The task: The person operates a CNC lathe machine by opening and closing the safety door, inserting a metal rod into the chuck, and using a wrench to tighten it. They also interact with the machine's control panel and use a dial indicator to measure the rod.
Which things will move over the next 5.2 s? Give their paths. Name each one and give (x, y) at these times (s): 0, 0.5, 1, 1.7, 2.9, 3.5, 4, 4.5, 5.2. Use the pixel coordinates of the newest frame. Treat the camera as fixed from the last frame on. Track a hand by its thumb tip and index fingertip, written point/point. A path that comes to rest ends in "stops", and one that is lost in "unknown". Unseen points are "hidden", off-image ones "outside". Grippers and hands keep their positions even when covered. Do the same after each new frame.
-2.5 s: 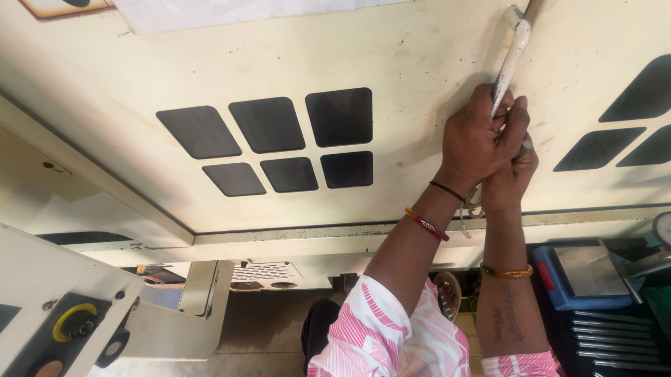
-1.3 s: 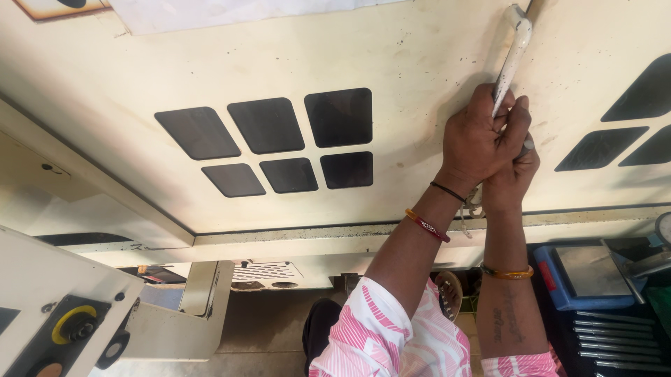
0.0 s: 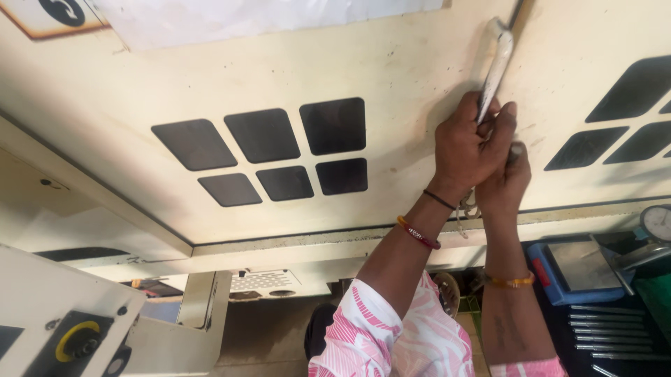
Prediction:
cream sliding lathe door with windows and handle: (299, 117) (217, 129) (143, 133) (77, 122) (79, 128) (80, 130) (77, 133) (77, 131) (149, 153)
shiny steel rod: (515, 151) (406, 151) (328, 149) (271, 130) (279, 99) (275, 101) (275, 100) (269, 99) (269, 99)
shiny steel rod: hidden hidden hidden (283, 105) (284, 134) (289, 150) (293, 154) (298, 162) hidden
left hand: (511, 109)/(493, 117) (395, 119)/(387, 129) (230, 148)/(241, 150) (137, 181)/(150, 184) (141, 176)/(151, 180) (139, 182)/(144, 181) (140, 185)/(144, 187) (140, 174)/(146, 172) (168, 127)/(180, 123)
right hand: (496, 143)/(492, 147) (403, 151)/(408, 143) (352, 136)/(355, 130) (274, 86)/(290, 101) (289, 97)/(309, 91) (283, 124)/(304, 100) (286, 130)/(307, 103) (281, 134)/(293, 105) (188, 372)/(142, 362)

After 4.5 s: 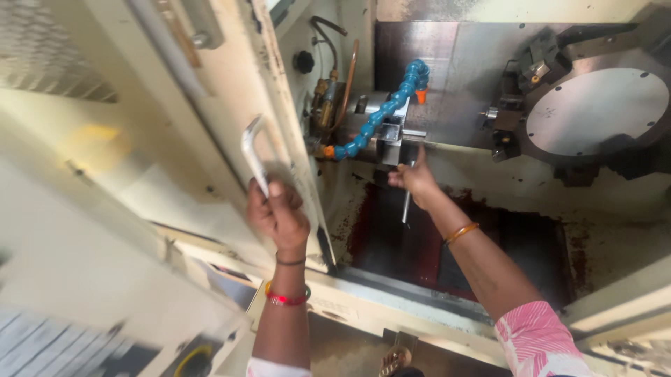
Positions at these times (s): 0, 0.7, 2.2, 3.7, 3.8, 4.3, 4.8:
cream sliding lathe door with windows and handle: (236, 131) (287, 167) (450, 183) (508, 191) (509, 192) (513, 190) (517, 189)
shiny steel rod: (407, 199) hidden outside outside outside outside outside
left hand: (274, 186)/(278, 183) (316, 147)/(324, 144) outside outside outside outside outside
right hand: (400, 166)/(421, 139) outside/(214, 366) outside outside outside outside outside

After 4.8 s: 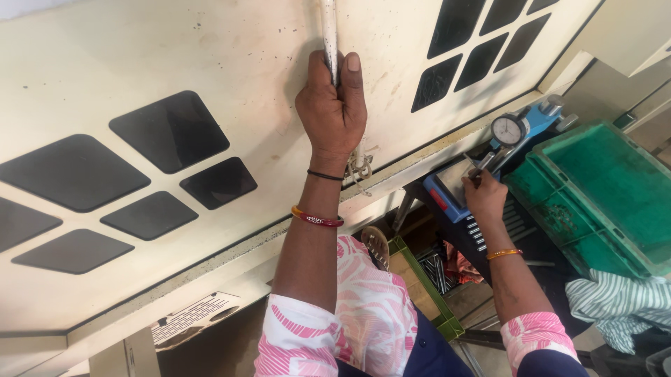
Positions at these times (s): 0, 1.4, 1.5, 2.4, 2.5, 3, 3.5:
cream sliding lathe door with windows and handle: (133, 126) (137, 121) (137, 120) (240, 82) (257, 79) (307, 92) (312, 96)
shiny steel rod: (480, 170) (481, 166) (481, 165) (657, 144) (658, 156) (593, 194) (577, 184)
left hand: (354, 57)/(345, 73) (356, 52)/(347, 72) (356, 51)/(347, 71) (366, 46)/(357, 52) (368, 46)/(356, 49) (361, 49)/(352, 63) (356, 49)/(347, 68)
right hand: (464, 176)/(473, 171) (468, 171)/(477, 167) (467, 171)/(478, 167) (647, 135)/(647, 143) (652, 140)/(654, 152) (580, 180)/(582, 191) (567, 185)/(568, 179)

